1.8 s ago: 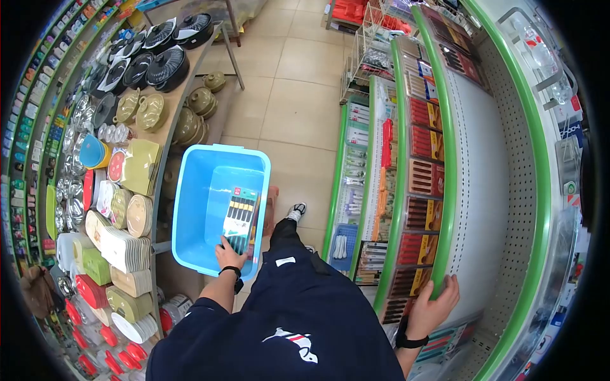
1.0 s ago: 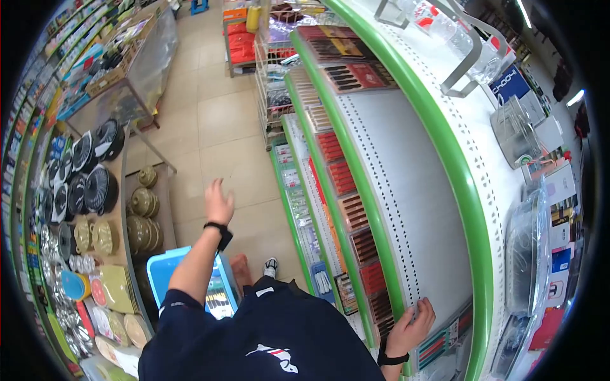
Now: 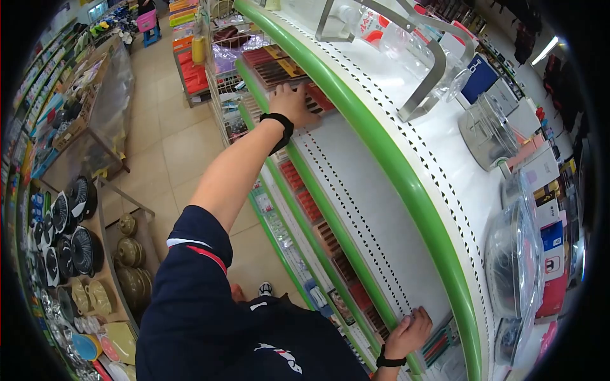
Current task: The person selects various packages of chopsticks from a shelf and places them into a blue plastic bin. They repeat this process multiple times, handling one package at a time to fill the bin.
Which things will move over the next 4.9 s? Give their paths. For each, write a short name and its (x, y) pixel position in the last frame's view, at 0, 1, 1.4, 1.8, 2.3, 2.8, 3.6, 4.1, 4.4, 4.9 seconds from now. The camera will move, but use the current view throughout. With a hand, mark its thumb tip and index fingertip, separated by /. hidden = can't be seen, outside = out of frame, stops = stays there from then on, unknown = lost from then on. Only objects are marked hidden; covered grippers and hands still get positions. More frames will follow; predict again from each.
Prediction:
red pack of black and gold chopsticks: (312, 99) (189, 339) (222, 345) (221, 337) stops
left hand: (315, 120)/(301, 86) (213, 355)/(193, 358) (248, 361)/(222, 362) (238, 354)/(220, 355) (248, 345)/(216, 342) (245, 346)/(216, 340) (246, 345)/(216, 340) (244, 345)/(215, 340) (245, 344)/(215, 340) (238, 342)/(222, 340)
right hand: (409, 316)/(416, 313) (391, 330)/(401, 319) (389, 332)/(400, 320) stops

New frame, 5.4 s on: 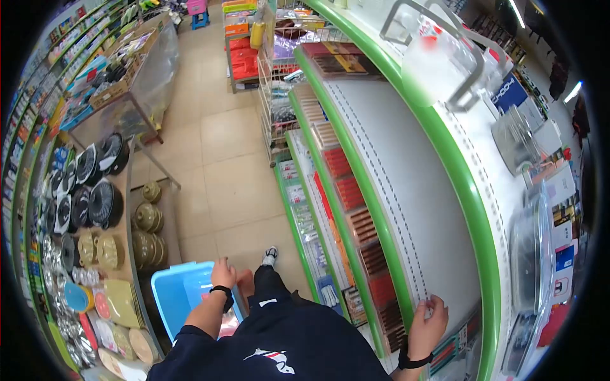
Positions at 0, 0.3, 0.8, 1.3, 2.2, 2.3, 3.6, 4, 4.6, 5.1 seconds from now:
yellow pack of dark chopsticks: (340, 65) (340, 65) (340, 65) hidden hidden hidden hidden hidden (283, 122) (215, 261)
left hand: (231, 266)/(226, 258) (237, 221)/(235, 215) (305, 75)/(300, 63) (334, 74)/(334, 62) (333, 77)/(334, 68) (332, 78)/(334, 69) (347, 71)/(344, 43) unknown
right hand: (422, 306)/(432, 299) (415, 262)/(430, 254) (415, 257)/(429, 253) (414, 252)/(420, 256) (419, 251)/(427, 252) (416, 252)/(423, 252) (409, 253)/(414, 257) unknown

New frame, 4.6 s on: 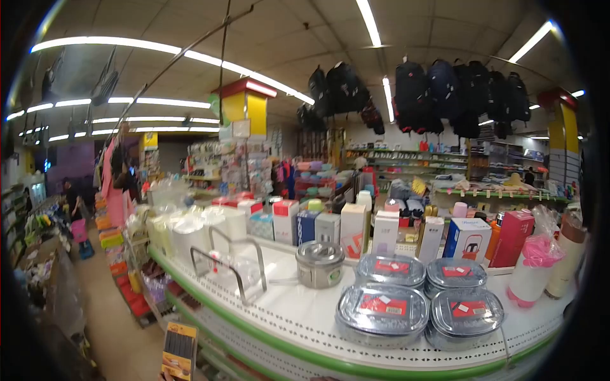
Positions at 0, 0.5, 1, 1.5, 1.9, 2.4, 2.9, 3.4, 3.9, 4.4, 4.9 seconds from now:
yellow pack of dark chopsticks: (179, 352) outside hidden hidden hidden hidden hidden hidden hidden hidden hidden

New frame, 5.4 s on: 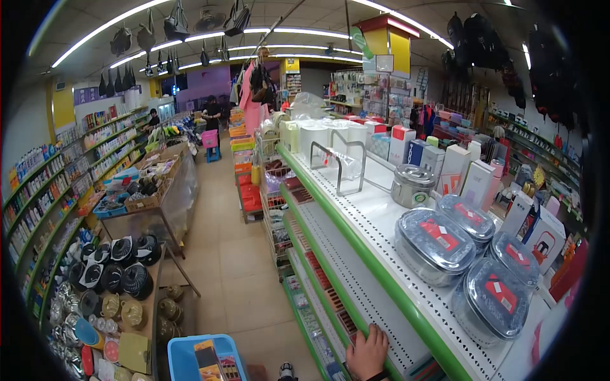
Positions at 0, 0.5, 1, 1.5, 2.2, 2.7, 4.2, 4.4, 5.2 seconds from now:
yellow pack of dark chopsticks: (209, 364) (226, 326) (256, 248) (291, 194) (303, 192) stops
left hand: outside/(203, 379) (242, 349)/(217, 341) (258, 279)/(239, 261) (286, 211)/(277, 193) (309, 200)/(302, 185) (304, 204)/(299, 188) outside outside outside
right hand: (353, 346)/(362, 331) (352, 346)/(362, 330) (370, 321)/(376, 316) (378, 321)/(385, 320) (378, 314)/(386, 316) (379, 315)/(387, 317) (357, 332)/(366, 315) stops

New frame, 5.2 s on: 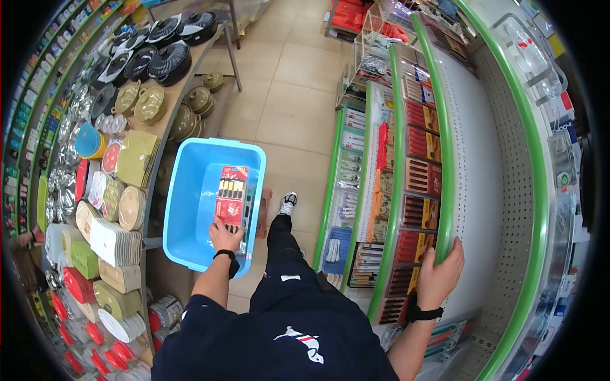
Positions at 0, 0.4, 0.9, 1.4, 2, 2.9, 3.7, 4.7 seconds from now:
green pack of black chopsticks: (247, 221) (247, 221) (247, 221) (247, 221) (247, 221) (247, 221) (239, 210) (232, 150)
red pack of black and gold chopsticks: (231, 201) (240, 131) (439, 65) (459, 77) (455, 68) stops
left hand: (240, 231)/(213, 215) (250, 176)/(225, 149) (415, 80)/(415, 50) (466, 84)/(467, 68) (456, 61)/(453, 49) (303, 108)/(296, 95) (246, 232)/(227, 209) (245, 181)/(221, 152)
right hand: (435, 252)/(459, 239) (435, 251)/(458, 240) (444, 246)/(457, 243) (454, 241)/(461, 239) (456, 241)/(464, 236) (449, 245)/(458, 241) (436, 251)/(458, 239) (433, 251)/(459, 239)

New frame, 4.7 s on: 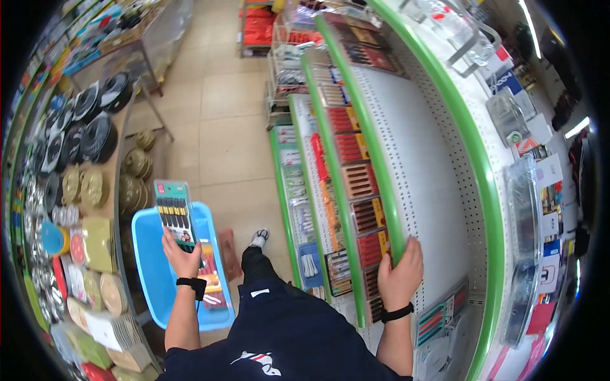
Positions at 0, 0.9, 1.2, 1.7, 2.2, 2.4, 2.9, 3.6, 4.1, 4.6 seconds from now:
green pack of black chopsticks: (176, 218) (345, 104) (384, 83) stops
yellow pack of red chopsticks: (210, 274) (210, 274) (210, 274) (210, 274) (210, 274) (210, 274) (202, 270) (200, 270) (173, 234) (414, 84)
left hand: (198, 244)/(167, 226) (408, 92)/(413, 79) (385, 98)/(391, 87) (374, 89)/(375, 75) (300, 145)/(292, 131) (220, 221)/(208, 210) (221, 295)/(201, 280) (222, 288)/(190, 280) (197, 261)/(168, 249) (364, 132)/(363, 90)
right hand: (389, 257)/(412, 238) (401, 248)/(412, 239) (401, 247)/(412, 239) (399, 250)/(411, 240) (393, 255)/(414, 239) (390, 256)/(412, 238) (389, 256)/(410, 237) (388, 256)/(411, 237) (388, 256)/(413, 237) (396, 250)/(411, 238)

